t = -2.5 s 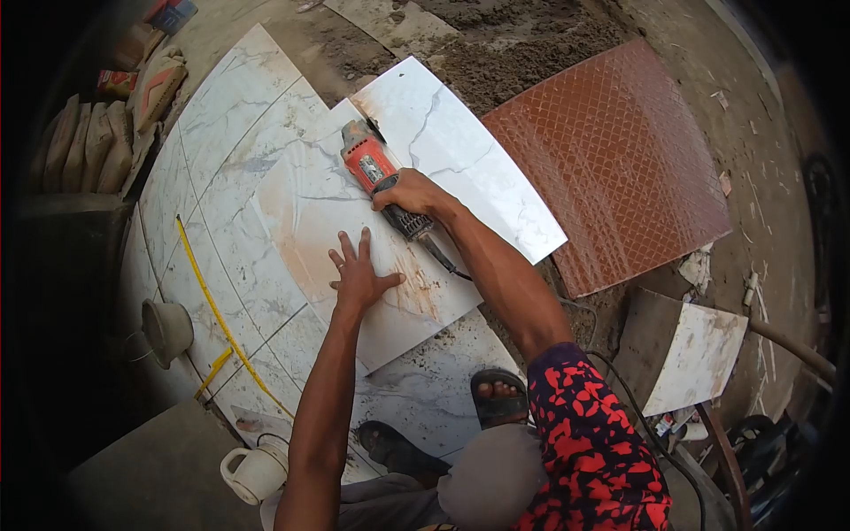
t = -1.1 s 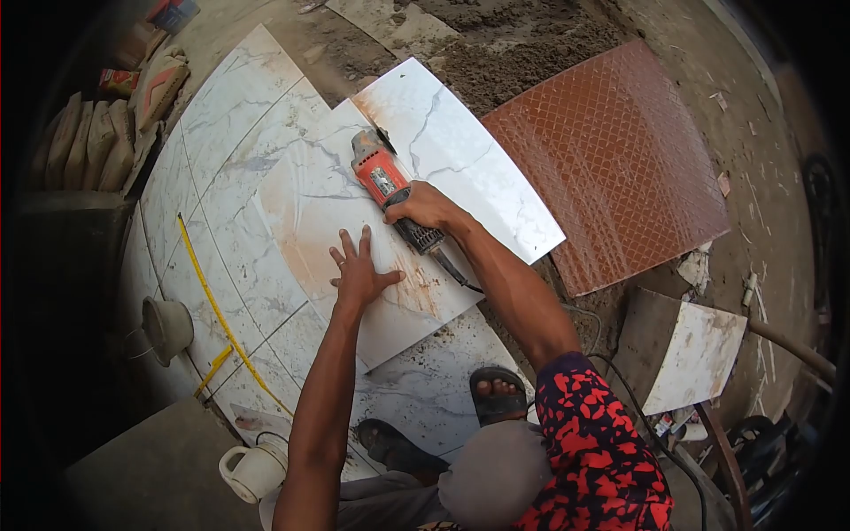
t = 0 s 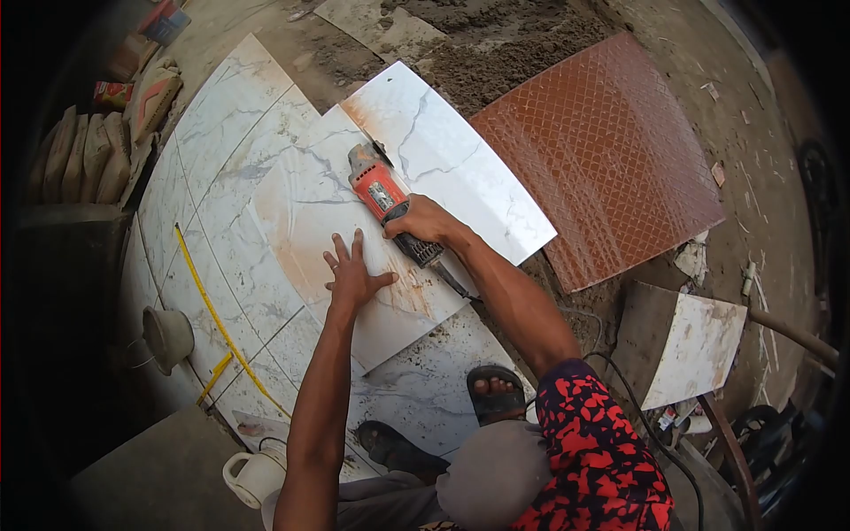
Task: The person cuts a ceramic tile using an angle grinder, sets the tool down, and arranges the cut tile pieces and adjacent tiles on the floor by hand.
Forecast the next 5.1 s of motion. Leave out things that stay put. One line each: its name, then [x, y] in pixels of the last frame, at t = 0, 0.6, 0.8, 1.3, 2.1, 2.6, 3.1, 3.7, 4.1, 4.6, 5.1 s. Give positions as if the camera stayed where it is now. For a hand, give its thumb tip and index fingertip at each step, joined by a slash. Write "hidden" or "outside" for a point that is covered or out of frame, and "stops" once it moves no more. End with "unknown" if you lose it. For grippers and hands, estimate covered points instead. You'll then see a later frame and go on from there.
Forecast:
red corded angle grinder: [389, 204] [395, 210] [398, 213] [403, 222] [411, 231] [416, 238] [419, 243] [424, 249] [427, 253] [434, 261] [438, 267]
right hand: [390, 235]/[401, 226] [393, 242]/[407, 234] [397, 247]/[409, 237] [403, 254]/[412, 243] [412, 265]/[421, 252] [418, 273]/[426, 259] [421, 276]/[429, 263] [426, 283]/[432, 269] [430, 288]/[435, 273] [436, 296]/[439, 279] [440, 302]/[442, 282]

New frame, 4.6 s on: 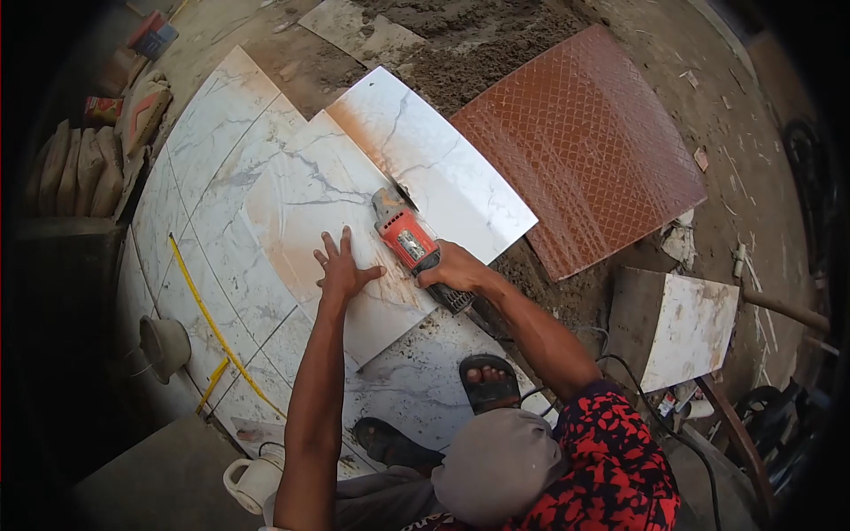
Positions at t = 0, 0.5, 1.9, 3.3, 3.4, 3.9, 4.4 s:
red corded angle grinder: [418, 251] [423, 256] [439, 275] [456, 293] [456, 295] [460, 300] [465, 306]
right hand: [422, 283]/[425, 268] [426, 290]/[428, 272] [444, 309]/[445, 282] [460, 331]/[459, 300] [460, 333]/[459, 303] [464, 337]/[466, 309] [469, 344]/[472, 315]

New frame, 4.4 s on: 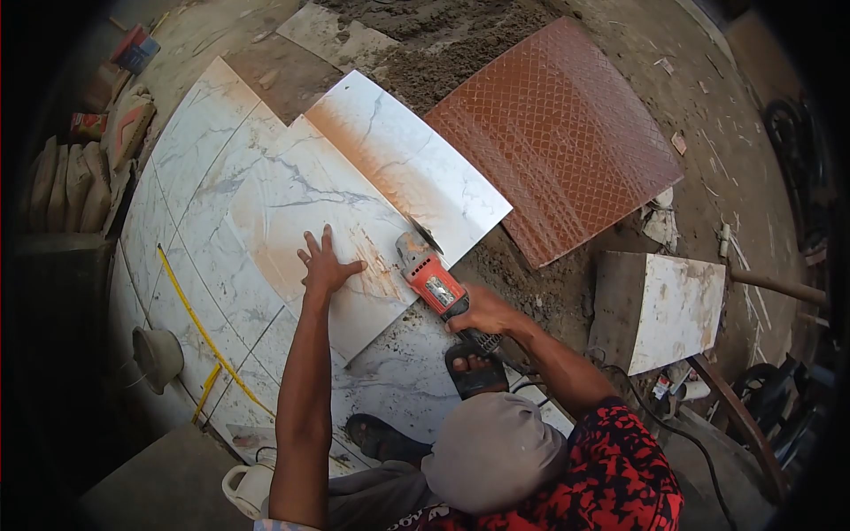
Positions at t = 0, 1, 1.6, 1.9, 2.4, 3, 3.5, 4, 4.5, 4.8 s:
red corded angle grinder: [444, 293] [452, 303] [456, 308] [459, 311] [466, 318] [497, 336] [514, 309] [504, 286] [378, 176] [323, 159]
white marble-pattern tile with orange smudge: [324, 239] [324, 239] [324, 239] [324, 239] [324, 239] [324, 239] [323, 238] [310, 259] [286, 291] [292, 287]
right hand: [450, 329]/[452, 302] [458, 338]/[459, 310] [462, 344]/[465, 313] [466, 347]/[466, 317] [473, 355]/[468, 321] [500, 377]/[496, 341] [508, 363]/[513, 327] [500, 331]/[504, 303] [383, 212]/[384, 190] [326, 184]/[331, 171]

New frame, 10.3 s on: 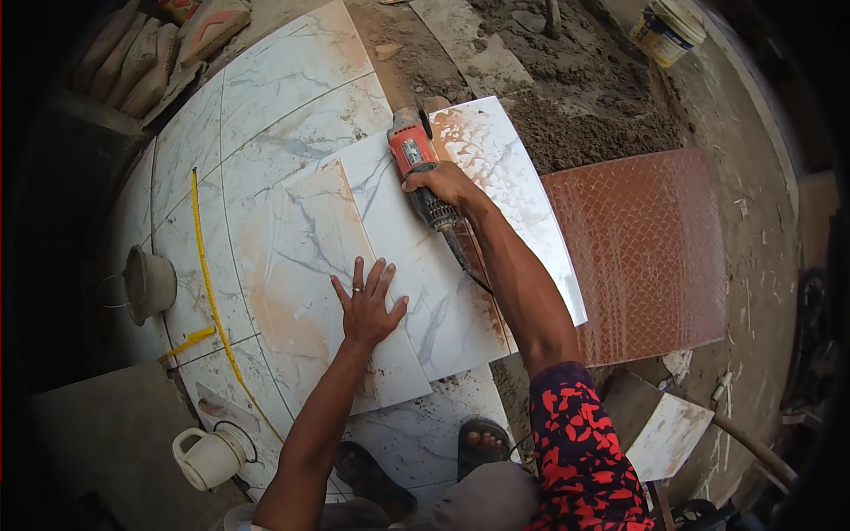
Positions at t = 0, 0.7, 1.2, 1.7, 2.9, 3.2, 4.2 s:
red corded angle grinder: [420, 167] [424, 174] [426, 178] [427, 183] [430, 192] [431, 194] [433, 203]
right hand: [410, 188]/[421, 190] [412, 195]/[425, 198] [414, 199]/[426, 202] [416, 205]/[428, 207] [420, 217]/[431, 217] [421, 217]/[432, 219] [423, 226]/[432, 225]

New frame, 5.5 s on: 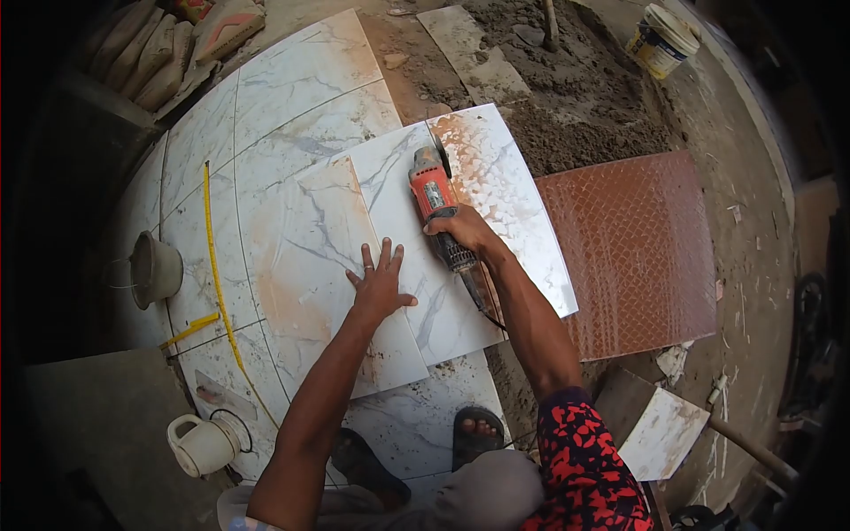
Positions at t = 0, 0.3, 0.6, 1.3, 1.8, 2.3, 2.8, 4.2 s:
red corded angle grinder: [440, 207] [440, 208] [441, 212] [445, 220] [444, 222] [445, 226] [448, 235] [451, 242]
right hand: [431, 232]/[437, 227] [432, 232]/[438, 227] [433, 236]/[439, 231] [436, 243]/[442, 239] [437, 246]/[444, 242] [440, 252]/[445, 245] [442, 261]/[448, 251] [446, 270]/[451, 258]

